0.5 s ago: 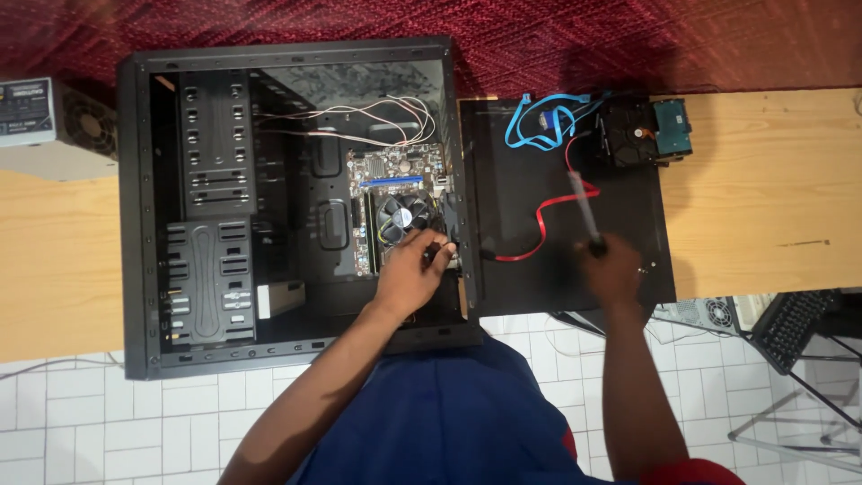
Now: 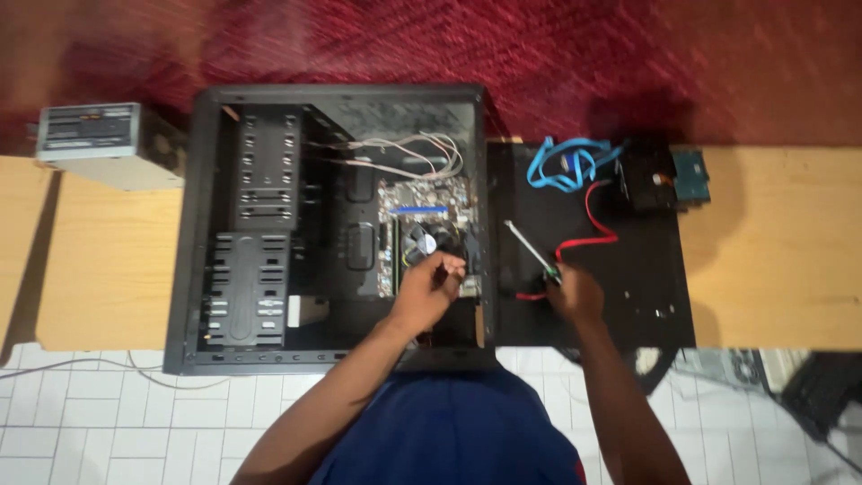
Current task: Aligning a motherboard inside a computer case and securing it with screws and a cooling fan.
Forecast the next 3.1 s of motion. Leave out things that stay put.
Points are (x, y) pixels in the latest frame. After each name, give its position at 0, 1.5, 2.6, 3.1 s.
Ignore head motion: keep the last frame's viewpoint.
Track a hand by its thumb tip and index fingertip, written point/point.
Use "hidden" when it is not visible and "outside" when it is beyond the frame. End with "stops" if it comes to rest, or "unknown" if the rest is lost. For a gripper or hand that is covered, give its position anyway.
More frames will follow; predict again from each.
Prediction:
screwdriver with black and green handle: (543, 263) (482, 307) (526, 303) (572, 269)
small metal screw: hidden (415, 272) hidden (531, 226)
left hand: (459, 274)/(461, 266) (411, 277)/(417, 266) (440, 291)/(453, 272) (489, 288)/(447, 250)
right hand: (550, 283)/(553, 274) (490, 326)/(484, 301) (537, 324)/(524, 304) (585, 280)/(578, 270)

